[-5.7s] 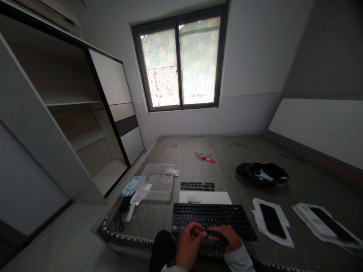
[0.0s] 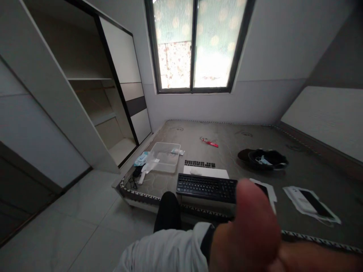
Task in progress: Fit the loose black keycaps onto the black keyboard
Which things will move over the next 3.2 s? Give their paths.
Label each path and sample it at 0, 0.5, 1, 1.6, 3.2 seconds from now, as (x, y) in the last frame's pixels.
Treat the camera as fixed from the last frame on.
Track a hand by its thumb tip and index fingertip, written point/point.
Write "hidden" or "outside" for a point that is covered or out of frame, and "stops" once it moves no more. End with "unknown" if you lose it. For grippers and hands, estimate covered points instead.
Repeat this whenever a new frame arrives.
black keycap puller tool: hidden (239, 226) (257, 218) (242, 190) (216, 184)

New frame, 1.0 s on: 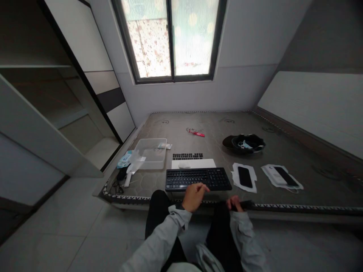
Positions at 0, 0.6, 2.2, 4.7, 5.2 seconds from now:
black keycap puller tool: (243, 204) (228, 179) (205, 176) hidden hidden
left hand: (206, 186)/(210, 194) (203, 184)/(204, 179) (200, 182)/(200, 177) (199, 173)/(199, 173) unknown
right hand: (236, 196)/(234, 204) (223, 172)/(221, 180) (210, 164)/(209, 173) unknown

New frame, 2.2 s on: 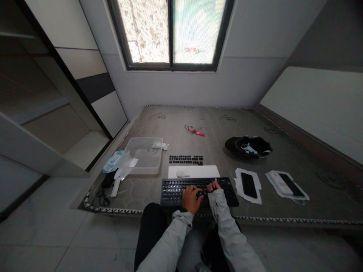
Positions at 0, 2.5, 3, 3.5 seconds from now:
black keycap puller tool: (209, 190) hidden hidden (208, 183)
left hand: (202, 197)/(202, 191) (202, 188)/(202, 187) unknown

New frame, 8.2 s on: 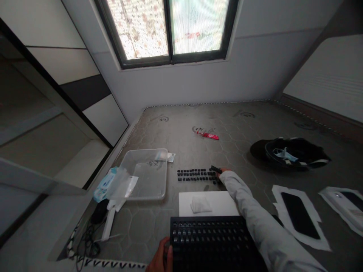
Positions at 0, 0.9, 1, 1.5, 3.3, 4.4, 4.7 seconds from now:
black keycap puller tool: hidden (281, 252) (281, 256) (266, 256) (248, 242) (237, 257) (258, 252)

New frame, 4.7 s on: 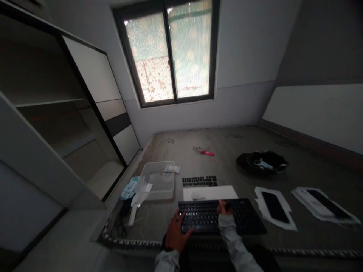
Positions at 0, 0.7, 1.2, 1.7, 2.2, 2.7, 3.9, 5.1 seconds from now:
black keycap puller tool: (227, 207) (233, 206) (244, 201) (224, 211) (225, 210) (222, 212) (219, 212) (231, 211)
right hand: (221, 200)/(223, 209) (231, 194)/(232, 207) (234, 194)/(236, 205) (221, 213)/(221, 208) (220, 212)/(219, 211) (219, 214)/(220, 214) (214, 213)/(213, 208) (211, 212)/(219, 208)

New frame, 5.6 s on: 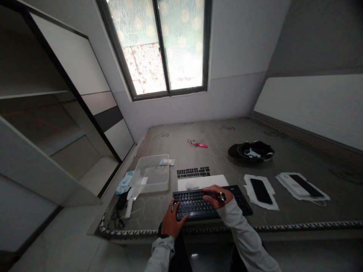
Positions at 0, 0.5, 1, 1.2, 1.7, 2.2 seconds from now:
black keycap puller tool: (218, 196) (216, 195) (214, 196) (214, 195) (217, 204) (222, 200)
right hand: (203, 195)/(202, 192) (205, 194)/(202, 189) (203, 194)/(199, 190) (203, 194)/(200, 190) (207, 203)/(205, 198) (211, 199)/(211, 195)

